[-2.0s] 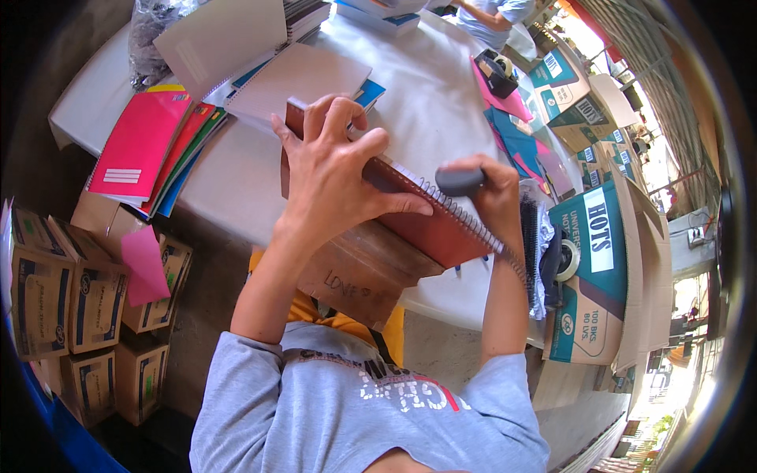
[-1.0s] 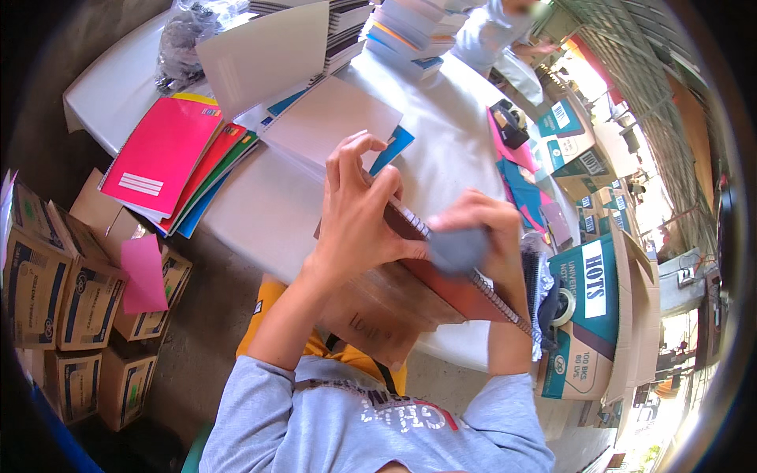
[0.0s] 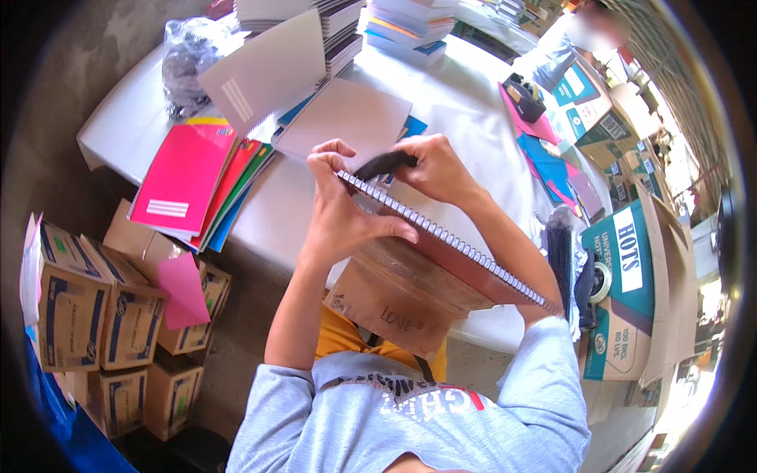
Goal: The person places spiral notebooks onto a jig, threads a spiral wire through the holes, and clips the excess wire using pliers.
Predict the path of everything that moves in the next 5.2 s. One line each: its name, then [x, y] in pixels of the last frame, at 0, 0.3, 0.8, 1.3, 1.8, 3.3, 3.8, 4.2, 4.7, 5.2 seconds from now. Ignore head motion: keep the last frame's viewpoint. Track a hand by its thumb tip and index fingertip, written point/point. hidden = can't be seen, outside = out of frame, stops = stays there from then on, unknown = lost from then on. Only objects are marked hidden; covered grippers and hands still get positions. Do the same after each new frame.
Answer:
brown spiral notebook: [438, 251] [438, 240] [419, 215] [418, 234] [415, 230] [428, 223] [429, 228] [437, 234] [452, 250] [459, 244]
black rubber pad: [384, 164] [485, 194] stops
blue-handled pliers: hidden hidden [499, 272] [479, 344] [471, 341] [462, 332] [471, 326] [478, 326] [485, 330] [495, 339]
black spiral wire: [441, 234] [448, 223] [489, 248] [476, 268] [475, 262] [485, 257] [490, 265] [493, 274] [499, 289] [501, 285]
left hand: [413, 225]/[345, 158] [352, 172]/[353, 180] [449, 299]/[454, 281] [434, 311]/[454, 296] [427, 314]/[451, 295] [425, 300]/[453, 288] [423, 312]/[463, 295] [425, 307]/[465, 296] [447, 304]/[468, 292] [461, 295]/[476, 283]
right hand: [401, 173]/[389, 159] [485, 219]/[503, 186] [479, 282]/[502, 257] [467, 361]/[483, 334] [452, 359]/[469, 334] [462, 351]/[463, 317] [470, 345]/[473, 320] [482, 348]/[470, 321] [459, 333]/[493, 309] [475, 350]/[503, 316]

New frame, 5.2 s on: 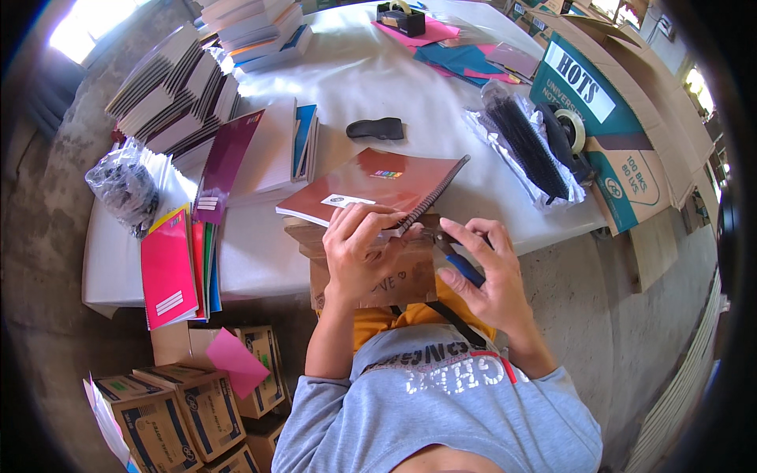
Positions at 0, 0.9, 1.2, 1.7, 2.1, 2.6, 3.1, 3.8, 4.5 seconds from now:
brown spiral notebook: [374, 186] [372, 185] [374, 185] [367, 176] [229, 154] [165, 278] [157, 278] stops
blue-handled pliers: [455, 251] [438, 244] [445, 245] [435, 287] [498, 198] hidden hidden hidden hidden
purple notebook: [248, 154] [248, 154] [248, 154] [248, 154] [248, 154] [248, 154] [244, 166] [297, 143] [297, 143]
black spiral wire: [433, 195] [433, 191] [435, 191] [434, 179] [179, 84] hidden hidden hidden hidden
left hand: [402, 229]/[402, 210] [398, 222]/[401, 206] [409, 216]/[401, 206] [401, 230]/[405, 215] [123, 249]/[135, 248] [149, 317]/[139, 330] [216, 171]/[188, 179] [268, 160]/[252, 157] [265, 160]/[241, 155]
right hand: [442, 273]/[447, 224] [418, 257]/[436, 235] [434, 266]/[450, 223] [445, 272]/[418, 288] [498, 200]/[493, 183] [435, 173]/[444, 156] [291, 125]/[301, 127] [321, 115]/[324, 116] [321, 113]/[324, 108]

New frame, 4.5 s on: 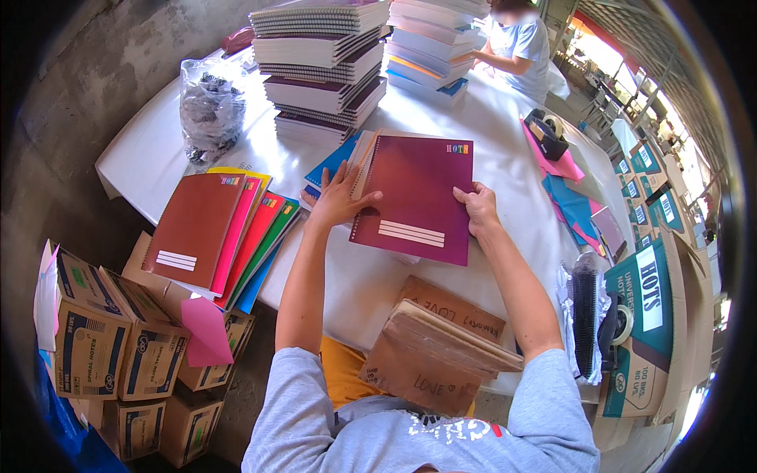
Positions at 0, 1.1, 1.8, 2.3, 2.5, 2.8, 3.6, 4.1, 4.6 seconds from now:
purple notebook: [414, 197] [489, 204] [440, 341] [448, 334] [486, 284] [496, 239] [446, 300] [445, 313] [446, 309]
black spiral wire: hidden hidden hidden hidden hidden hidden hidden [597, 330] [593, 348]
left hand: [382, 198]/[355, 169] [391, 291]/[390, 252] [389, 354]/[359, 314] [366, 343]/[363, 324] [374, 316]/[369, 298] [398, 285]/[391, 268] [365, 307]/[359, 279] [543, 357]/[543, 329] [534, 353]/[539, 324]
right hand: [454, 188]/[457, 184] [542, 322]/[584, 277] [483, 389]/[502, 369] [478, 383]/[493, 364] [528, 369]/[553, 345] [556, 329]/[575, 309] [577, 293]/[590, 277] [601, 277]/[601, 248] [579, 344]/[581, 333]

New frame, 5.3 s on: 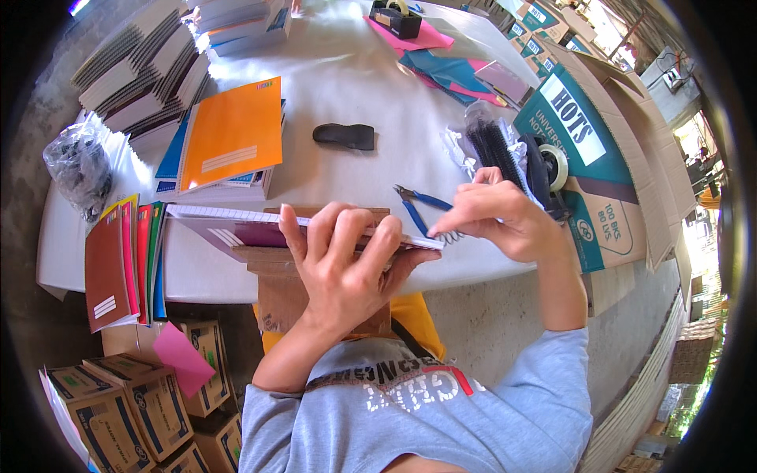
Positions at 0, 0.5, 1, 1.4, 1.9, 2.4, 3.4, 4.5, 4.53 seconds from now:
black spiral wire: [464, 234] [467, 227] [466, 241] [467, 217] [469, 230] [462, 244] [458, 270] [463, 246] [461, 246]
left hand: [420, 254]/[390, 224] [425, 245]/[405, 207] [414, 243]/[409, 212] [421, 230]/[410, 212] [417, 240]/[410, 211] [405, 265]/[402, 234] [411, 268]/[418, 238] [426, 241]/[415, 240] [426, 238]/[415, 238]
right hand: [455, 232]/[439, 233] [457, 223]/[441, 218] [463, 244]/[446, 238] [451, 217]/[439, 217] [446, 243]/[432, 223] [453, 253]/[448, 233] [459, 276]/[450, 259] [459, 247]/[445, 233] [460, 246]/[446, 232]

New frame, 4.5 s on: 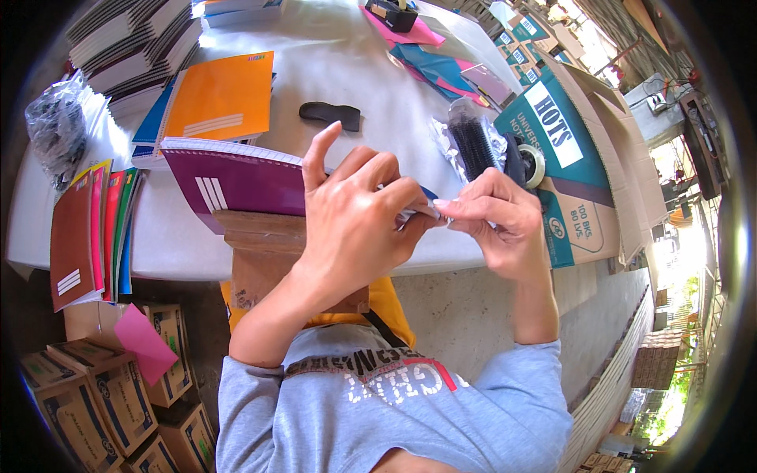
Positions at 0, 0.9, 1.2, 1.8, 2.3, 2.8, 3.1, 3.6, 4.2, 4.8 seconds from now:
black spiral wire: [455, 220] [461, 202] [458, 202] [464, 202] [460, 199] [459, 200] [464, 191] [482, 195] [463, 241] hidden
left hand: [419, 212]/[410, 210] [389, 221]/[403, 214] [388, 221]/[396, 220] [397, 224]/[408, 216] [406, 229]/[414, 224] [407, 223]/[418, 212] [403, 221]/[414, 213] [399, 233]/[419, 218] [385, 201]/[389, 162] [255, 181]/[171, 123]
right hand: [453, 222]/[443, 204] [447, 216]/[439, 187] [443, 218]/[435, 188] [447, 211]/[437, 189] [445, 210]/[438, 187] [443, 212]/[442, 186] [443, 199]/[442, 174] [450, 201]/[451, 168] [434, 208]/[453, 145] [405, 207]/[412, 172]

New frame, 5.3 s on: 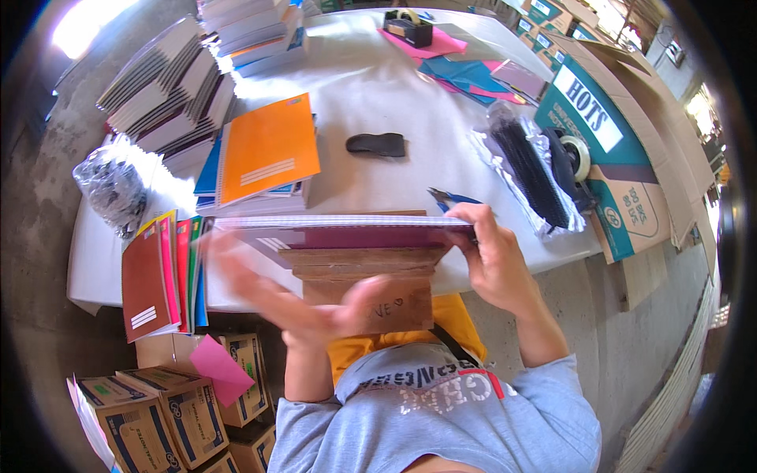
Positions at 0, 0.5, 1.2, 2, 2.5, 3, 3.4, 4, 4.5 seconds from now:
purple notebook: [343, 233] [358, 268] [354, 277] [355, 271] [348, 231] [347, 219] stops
black spiral wire: hidden [528, 256] [512, 277] [509, 273] [490, 249] [497, 223] [505, 224] [501, 219] [499, 229]
left hand: [355, 266]/[267, 230] [426, 299]/[441, 287] [429, 319]/[435, 308] [432, 311]/[435, 295] [455, 245]/[457, 228] [465, 229]/[452, 218] [470, 231]/[450, 222] [468, 225]/[439, 218] [468, 233]/[437, 228]
right hand: [455, 237]/[452, 211] [507, 276]/[496, 233] [477, 313]/[464, 307] [484, 293]/[471, 291] [488, 253]/[479, 236] [494, 221]/[481, 211] [488, 233]/[480, 214] [482, 239]/[482, 214] [497, 230]/[475, 220]

